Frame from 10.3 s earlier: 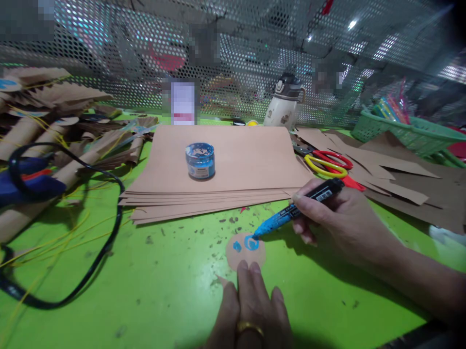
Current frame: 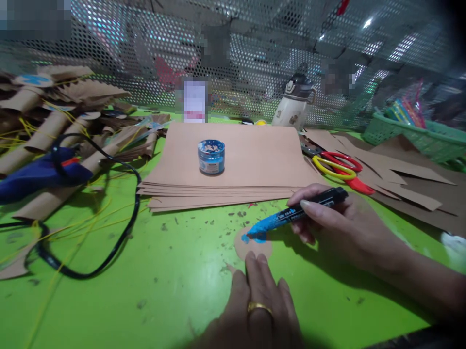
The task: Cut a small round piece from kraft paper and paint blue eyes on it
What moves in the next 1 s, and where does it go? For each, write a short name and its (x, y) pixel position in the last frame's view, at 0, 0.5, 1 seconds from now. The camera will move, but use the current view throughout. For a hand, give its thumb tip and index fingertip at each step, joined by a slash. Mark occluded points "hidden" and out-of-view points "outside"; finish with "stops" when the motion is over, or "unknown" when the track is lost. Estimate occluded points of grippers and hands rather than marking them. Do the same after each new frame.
right hand: (302, 207)/(293, 209) (294, 226)/(288, 220) (294, 224)/(288, 219)

